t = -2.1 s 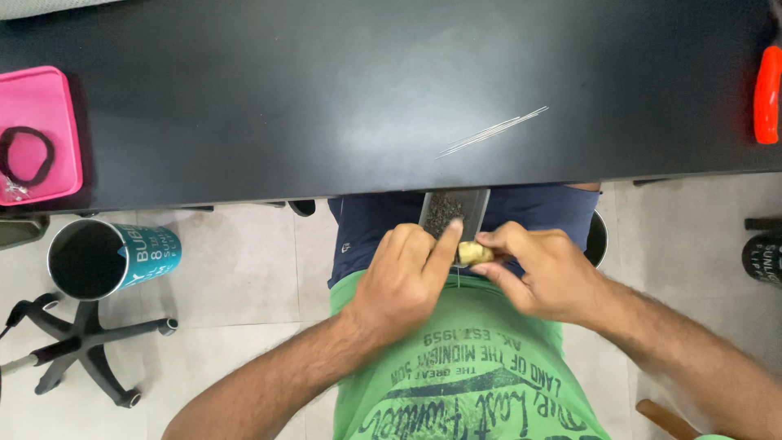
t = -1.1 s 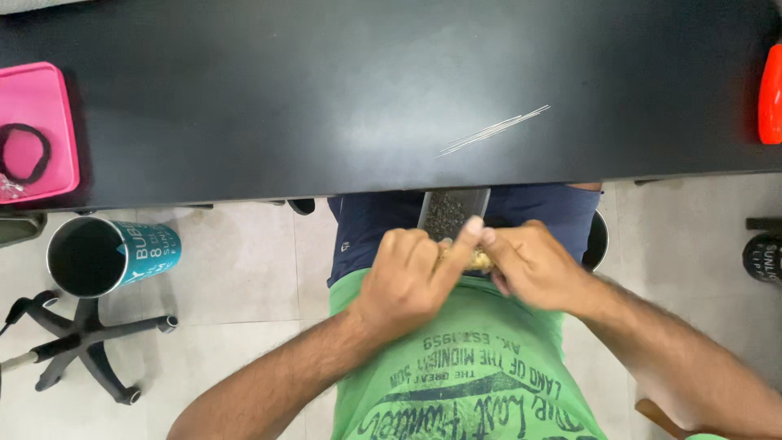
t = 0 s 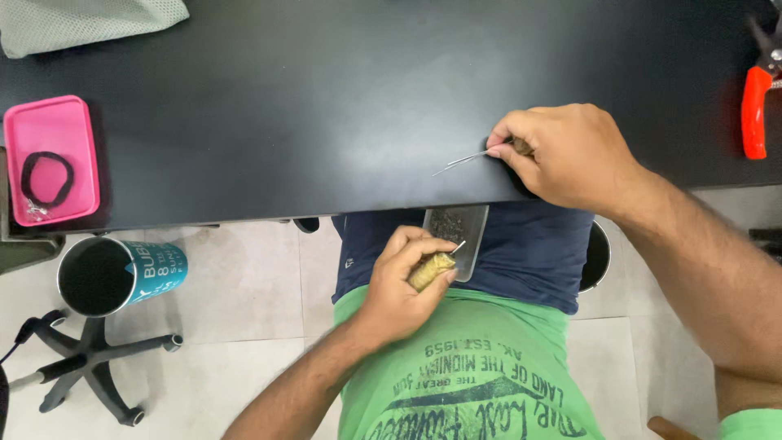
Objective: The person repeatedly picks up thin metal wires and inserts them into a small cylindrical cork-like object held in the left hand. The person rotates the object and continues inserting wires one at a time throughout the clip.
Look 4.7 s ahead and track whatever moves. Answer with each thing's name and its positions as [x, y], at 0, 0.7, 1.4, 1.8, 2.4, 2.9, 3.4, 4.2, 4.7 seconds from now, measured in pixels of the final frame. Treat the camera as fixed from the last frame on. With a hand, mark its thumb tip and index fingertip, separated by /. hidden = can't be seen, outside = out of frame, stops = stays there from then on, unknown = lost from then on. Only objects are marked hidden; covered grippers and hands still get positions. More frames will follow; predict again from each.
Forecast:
yellowish cylindrical tool with metal pin: [430, 270] [438, 320] [416, 274] [433, 278] [460, 293] hidden hidden hidden [447, 280]
short yellowish cork-like winding handle: [522, 145] [522, 198] [522, 256] [500, 269] [493, 292] [479, 269] [473, 266] [475, 269] [491, 259]
thin metal wire: [469, 158] [490, 294] [441, 252] [459, 267] [473, 276] [462, 299] hidden hidden hidden
left hand: [452, 272]/[453, 245] [443, 335]/[467, 300] [436, 281]/[435, 258] [456, 286]/[451, 262] [458, 300]/[459, 281] [439, 268]/[465, 246] [436, 261]/[459, 234] [442, 257]/[455, 253] [462, 281]/[453, 245]
right hand: [496, 149]/[499, 149] [509, 296]/[492, 298] [519, 271]/[510, 247] [500, 286]/[511, 264] [506, 257]/[510, 304] [486, 283]/[490, 261] [480, 276]/[487, 261] [472, 289]/[477, 255] [489, 268]/[489, 242]

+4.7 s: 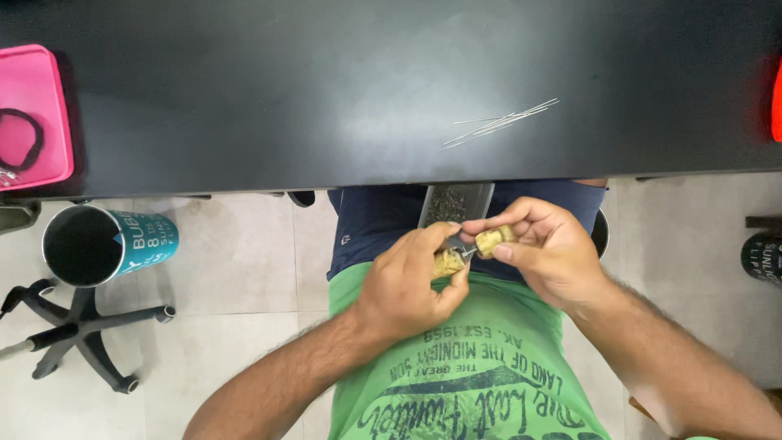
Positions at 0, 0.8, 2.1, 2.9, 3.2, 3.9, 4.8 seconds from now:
yellowish cylindrical tool with metal pin: [447, 262] [431, 254] [425, 280] [435, 265] [447, 269] hidden hidden
short yellowish cork-like winding handle: [494, 241] [539, 119] [543, 215] [490, 266] [486, 272] [484, 264] [478, 247]
thin metal wire: hidden [478, 128] [452, 268] [466, 254] hidden hidden hidden
left hand: [463, 263]/[455, 226] [454, 256]/[455, 231] [438, 295]/[450, 269] [453, 277]/[463, 252] [459, 279]/[457, 248] [442, 259]/[478, 243] [437, 243]/[471, 218]
right hand: [491, 250]/[492, 223] [512, 121]/[511, 120] [530, 234]/[506, 205] [519, 273]/[508, 271] [489, 271]/[511, 280] [487, 241]/[502, 286] [477, 256]/[480, 246]

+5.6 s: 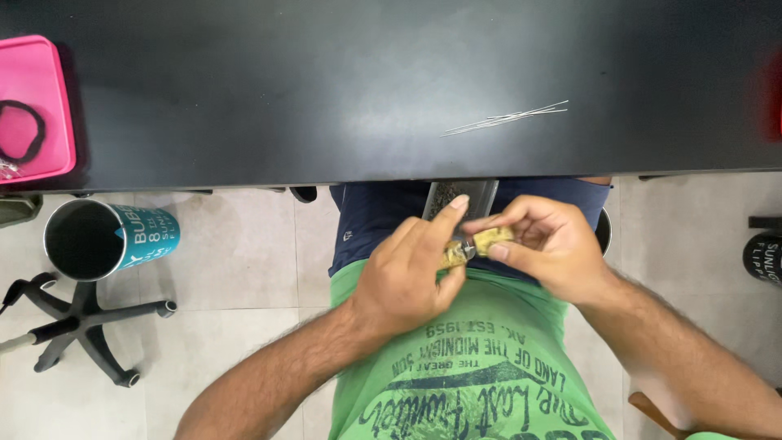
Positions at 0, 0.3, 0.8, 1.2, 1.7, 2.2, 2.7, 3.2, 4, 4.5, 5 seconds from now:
yellowish cylindrical tool with metal pin: [452, 255] [453, 255] [437, 229] [435, 249] [429, 275] [443, 288] [440, 291] [437, 288] [440, 262] [456, 271] hidden
short yellowish cork-like winding handle: [492, 240] [535, 216] [553, 119] [569, 116] [505, 266] hidden hidden hidden [511, 259] [497, 280] [482, 258]
thin metal wire: hidden hidden hidden [494, 119] [471, 262] [504, 258] [494, 271] [489, 267] [469, 252] hidden hidden
left hand: [462, 244]/[467, 204] [466, 251]/[466, 237] [449, 236]/[448, 201] [445, 254]/[452, 206] [478, 266]/[468, 261] [460, 303]/[471, 251] [457, 312]/[466, 286] [453, 305]/[465, 283] [459, 273]/[466, 246] [463, 288]/[474, 255] [454, 250]/[471, 241]
right hand: [490, 249]/[492, 227] [542, 223]/[516, 189] [517, 122]/[516, 101] [531, 109]/[534, 107] [464, 273]/[465, 274] [520, 254]/[512, 259] [502, 280]/[495, 282] [500, 278]/[493, 279] [511, 282]/[526, 253] [494, 311]/[508, 269] [487, 273]/[491, 253]

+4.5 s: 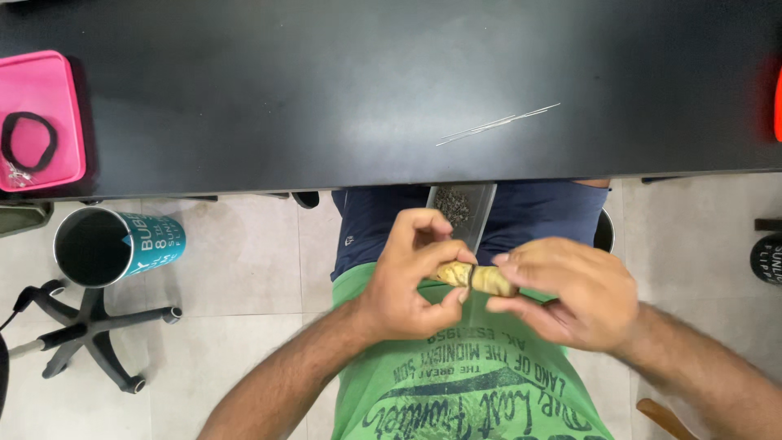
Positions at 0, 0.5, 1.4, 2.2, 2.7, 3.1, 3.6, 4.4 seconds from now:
yellowish cylindrical tool with metal pin: [452, 273] hidden hidden [448, 251] [436, 246] [429, 244] [427, 262] [424, 271]
short yellowish cork-like winding handle: [492, 281] [478, 260] [481, 253] [490, 260] [564, 204] [540, 121] [553, 173] [533, 262]
thin metal wire: hidden hidden hidden hidden hidden [474, 135] [473, 175] [472, 250]
left hand: [459, 289]/[470, 257] [449, 252]/[466, 243] [446, 250]/[462, 238] [448, 245]/[485, 235] [458, 243]/[466, 216] [443, 249]/[440, 200] [442, 273]/[446, 227] [451, 293]/[445, 211]
right hand: [489, 311]/[502, 270] [483, 275]/[487, 255] [470, 296]/[476, 224] [486, 233]/[487, 271] [562, 219]/[539, 192] [512, 124]/[512, 123] [508, 178]/[512, 172] [485, 248]/[486, 246]

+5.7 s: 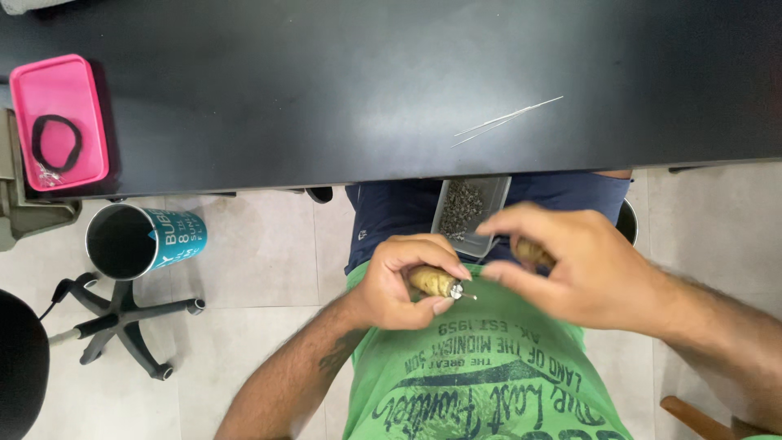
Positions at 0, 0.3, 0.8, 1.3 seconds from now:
yellowish cylindrical tool with metal pin: [434, 281] [429, 265] [438, 261] [472, 268]
short yellowish cork-like winding handle: [532, 252] [526, 240] [507, 261] [509, 271]
thin metal wire: [466, 263] [464, 240] [467, 249] [486, 239]
left hand: [451, 299]/[463, 275] [449, 277]/[453, 252] [462, 273]/[468, 249] [476, 275]/[472, 266]
right hand: [487, 277]/[480, 233] [521, 252]/[508, 232] [507, 284]/[530, 251] [514, 225]/[535, 294]

